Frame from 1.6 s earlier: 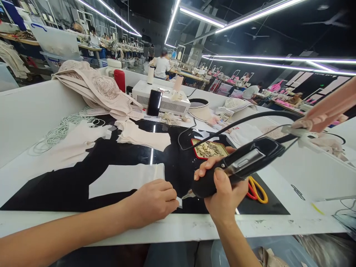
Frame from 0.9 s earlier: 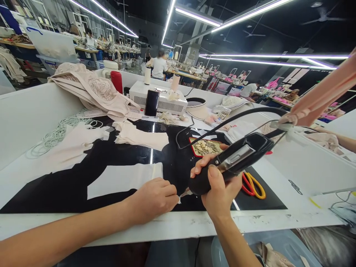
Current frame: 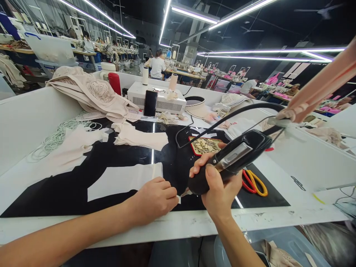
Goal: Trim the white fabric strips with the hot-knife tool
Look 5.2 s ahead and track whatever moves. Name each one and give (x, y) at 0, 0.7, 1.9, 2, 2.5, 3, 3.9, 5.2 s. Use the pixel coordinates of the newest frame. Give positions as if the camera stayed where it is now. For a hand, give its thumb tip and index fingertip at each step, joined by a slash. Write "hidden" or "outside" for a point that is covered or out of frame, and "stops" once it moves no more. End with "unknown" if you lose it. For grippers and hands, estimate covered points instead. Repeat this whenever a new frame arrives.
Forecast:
black hot-knife tool: (228, 160) (235, 165) (231, 165) (223, 160) (212, 157) (222, 161) (226, 169) (219, 147)
white fabric piece with strip: (127, 180) (127, 180) (126, 180) (126, 180) (127, 180) (127, 180) (127, 180) (141, 199)
left hand: (176, 196)/(170, 203) (174, 196)/(170, 203) (167, 195)/(158, 202) (168, 195)/(159, 201) (168, 195)/(160, 202) (167, 195)/(159, 201) (168, 195)/(159, 202) (166, 193)/(173, 180)
right hand: (204, 163)/(217, 156) (210, 166)/(223, 156) (205, 163)/(222, 149) (201, 159)/(217, 145) (191, 157)/(206, 145) (198, 160)/(215, 146) (202, 168)/(219, 152) (198, 146)/(208, 143)

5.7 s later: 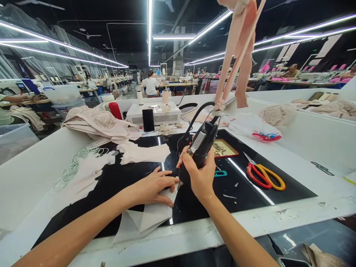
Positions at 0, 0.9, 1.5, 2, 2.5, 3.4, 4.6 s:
black hot-knife tool: (199, 150) (198, 150) (199, 152) (197, 155) (196, 157) (192, 162) (206, 165)
white fabric piece with strip: (149, 215) (148, 215) (149, 214) (148, 214) (147, 216) (161, 213) (156, 210)
left hand: (172, 208)/(171, 195) (171, 210)/(168, 197) (171, 206)/(168, 198) (170, 209)/(168, 198) (168, 215)/(166, 199) (160, 210)/(158, 210) (153, 189)/(162, 190)
right hand: (182, 152)/(192, 145) (179, 153)/(189, 146) (179, 155)/(189, 148) (176, 163)/(187, 151) (178, 163)/(187, 156) (174, 166)/(185, 155) (186, 172)/(197, 155)

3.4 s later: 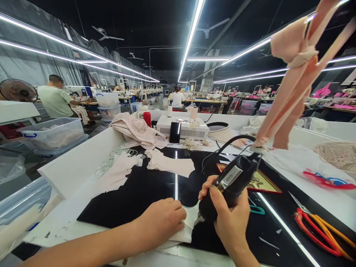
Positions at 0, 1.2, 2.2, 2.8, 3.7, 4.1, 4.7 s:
black hot-knife tool: (229, 184) (247, 191) (209, 161) (207, 163) (223, 172) (224, 173) (216, 173)
white fabric piece with strip: (181, 228) (175, 223) (175, 227) (174, 227) (174, 226) (175, 231) (172, 233)
left hand: (180, 225)/(178, 224) (174, 200)/(184, 205) (172, 207)/(181, 209) (171, 207)/(180, 210) (173, 208)/(181, 212) (172, 214)/(185, 220) (175, 220)/(185, 223)
right hand: (209, 183)/(219, 175) (222, 192)/(235, 177) (193, 162)/(205, 154) (191, 163)/(203, 154) (204, 170)/(216, 160) (204, 172)/(217, 162) (196, 173)/(209, 163)

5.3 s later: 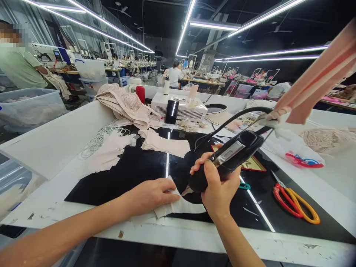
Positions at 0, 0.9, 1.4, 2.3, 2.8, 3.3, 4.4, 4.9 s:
black hot-knife tool: (226, 159) (256, 173) (241, 167) (233, 163) (237, 148) (245, 145) (232, 167) (230, 161)
white fabric piece with strip: (168, 208) (162, 192) (160, 190) (161, 193) hidden hidden (165, 206) (164, 206)
left hand: (171, 198)/(179, 199) (175, 208)/(185, 209) (174, 206)/(185, 208) (171, 206)/(182, 204) unknown
right hand: (204, 158)/(219, 146) (225, 171)/(241, 165) (213, 166)/(230, 153) (208, 162)/(222, 153) (218, 166)/(234, 146) (231, 166)/(241, 146) (204, 171)/(215, 161) (203, 164)/(215, 151)

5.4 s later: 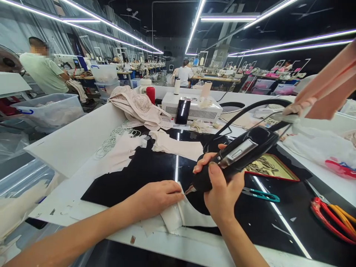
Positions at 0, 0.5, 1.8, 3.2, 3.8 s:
black hot-knife tool: (234, 157) (235, 157) (250, 159) (216, 150) (216, 151)
white fabric piece with strip: (177, 215) (177, 215) (176, 210) (166, 217) (165, 217)
left hand: (177, 199)/(183, 198) (177, 199)/(183, 198) (169, 187)/(179, 190) (172, 191)/(173, 193) (172, 191)/(174, 194)
right hand: (208, 160)/(218, 150) (209, 159)/(218, 153) (218, 163)/(230, 158) (192, 156)/(201, 154) (191, 157)/(201, 154)

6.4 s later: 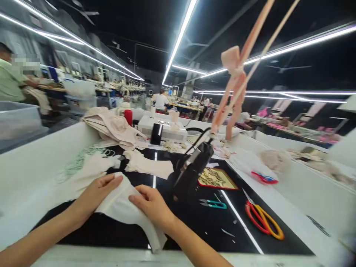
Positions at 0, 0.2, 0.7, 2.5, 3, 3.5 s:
white fabric piece with strip: (123, 204) (130, 189) (150, 166) (144, 174) stops
white fabric piece with strip: hidden hidden hidden (115, 236) (121, 243) (118, 234)
left hand: (126, 180)/(120, 187) (126, 165)/(119, 177) (142, 152)/(138, 156) (116, 210)/(114, 210) (133, 211)/(129, 218) (129, 204)/(130, 210)
right hand: (127, 196)/(127, 197) (141, 183)/(138, 189) (169, 159)/(167, 159) (127, 219)/(127, 227) unknown

